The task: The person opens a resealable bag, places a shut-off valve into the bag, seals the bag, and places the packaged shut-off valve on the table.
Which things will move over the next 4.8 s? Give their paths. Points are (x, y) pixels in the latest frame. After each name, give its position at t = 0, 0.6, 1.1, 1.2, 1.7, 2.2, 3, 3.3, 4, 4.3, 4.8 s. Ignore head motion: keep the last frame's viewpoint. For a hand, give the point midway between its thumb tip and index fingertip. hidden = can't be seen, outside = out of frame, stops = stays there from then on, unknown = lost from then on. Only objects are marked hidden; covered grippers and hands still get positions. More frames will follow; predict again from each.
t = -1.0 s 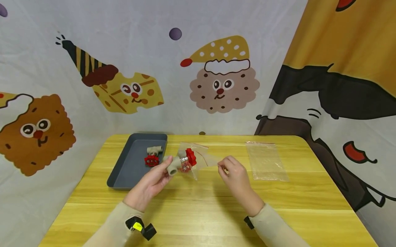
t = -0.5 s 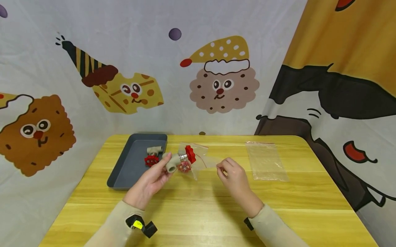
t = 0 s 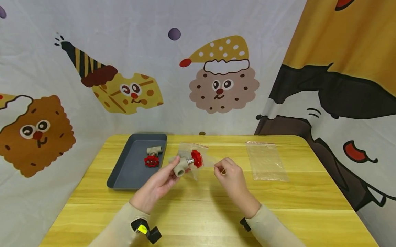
beige shut-off valve with red handwheel: (189, 163) (192, 165) (193, 166) (193, 166) (193, 167) (195, 166) (200, 162) (200, 169) (204, 169) stops
clear resealable plastic bag: (205, 167) (205, 168) (207, 169) (207, 169) (209, 169) (218, 162) (218, 160) (216, 169) (207, 173) stops
left hand: (181, 159) (186, 162) (187, 163) (187, 163) (187, 164) (189, 164) (194, 164) (195, 165) (198, 167) (197, 170) (196, 172)
right hand: (217, 168) (212, 166) (207, 168) (206, 169) (207, 169) (204, 170) (201, 172) (205, 168) (209, 163) (210, 162) (212, 160)

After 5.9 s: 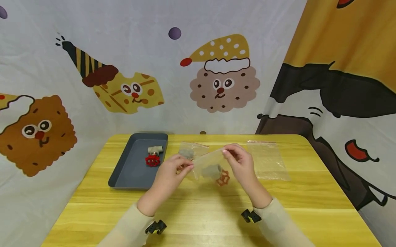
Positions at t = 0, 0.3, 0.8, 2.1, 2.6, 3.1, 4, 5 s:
left hand: (195, 168) (195, 170) (199, 172) (220, 158) (219, 157) (218, 159) (216, 159) (208, 163)
right hand: (223, 151) (223, 153) (225, 153) (222, 156) (221, 156) (220, 156) (217, 158) (224, 153)

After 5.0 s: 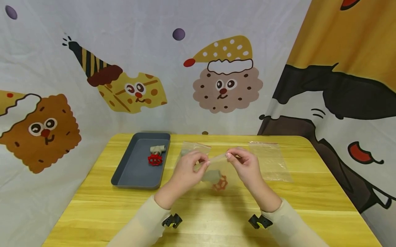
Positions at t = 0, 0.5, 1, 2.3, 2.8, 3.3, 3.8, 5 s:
beige shut-off valve with red handwheel: (215, 179) (217, 180) (218, 179) (219, 175) (220, 173) (234, 169) (237, 170) (222, 170)
clear resealable plastic bag: (215, 175) (216, 176) (217, 174) (217, 170) (218, 168) (230, 165) (232, 165) (218, 165)
left hand: (211, 164) (209, 166) (205, 167) (195, 167) (193, 167) (167, 158) (122, 159) (115, 170)
right hand: (227, 154) (229, 155) (230, 154) (234, 148) (231, 149) (240, 146) (245, 145) (232, 145)

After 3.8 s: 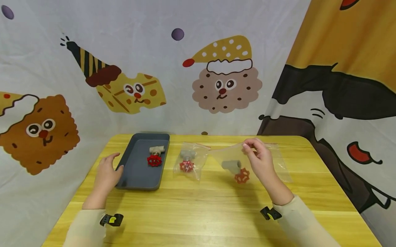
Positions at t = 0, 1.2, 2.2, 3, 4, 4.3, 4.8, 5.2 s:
beige shut-off valve with red handwheel: (237, 171) (222, 171) (223, 160) (227, 160) (230, 161) (230, 160) (228, 161) (225, 162)
clear resealable plastic bag: (232, 165) (217, 166) (226, 154) (231, 155) (237, 158) (237, 158) (236, 157) (231, 158)
left hand: (121, 160) (114, 171) stops
right hand: (244, 145) (232, 146) (237, 131) (247, 136) (243, 150) (227, 160) (227, 165) (224, 164)

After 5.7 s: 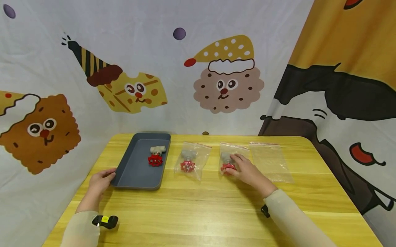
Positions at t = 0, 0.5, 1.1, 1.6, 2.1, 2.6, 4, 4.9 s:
clear resealable plastic bag: (270, 162) (270, 162) (270, 162) (269, 162) (270, 161) (271, 164) (254, 139) (224, 167)
left hand: (114, 172) (114, 171) (114, 171) (114, 172) (114, 171) (114, 171) (115, 173) (182, 165)
right hand: (229, 162) (256, 152) (288, 159) (288, 163) (289, 164) (285, 164) (271, 138) (239, 157)

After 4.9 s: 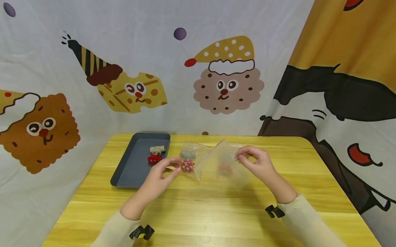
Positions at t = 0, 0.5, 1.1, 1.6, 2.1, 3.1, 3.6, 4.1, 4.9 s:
clear resealable plastic bag: (224, 167) (223, 171) (222, 170) (223, 171) (224, 172) (216, 174) (211, 169) (210, 162) (207, 164)
left hand: (182, 165) (195, 175) (198, 179) (201, 180) (202, 181) (202, 176) (200, 170) (197, 173) (193, 162)
right hand: (239, 157) (233, 160) (227, 158) (217, 162) (216, 162) (220, 170) (216, 181) (225, 174) (221, 178)

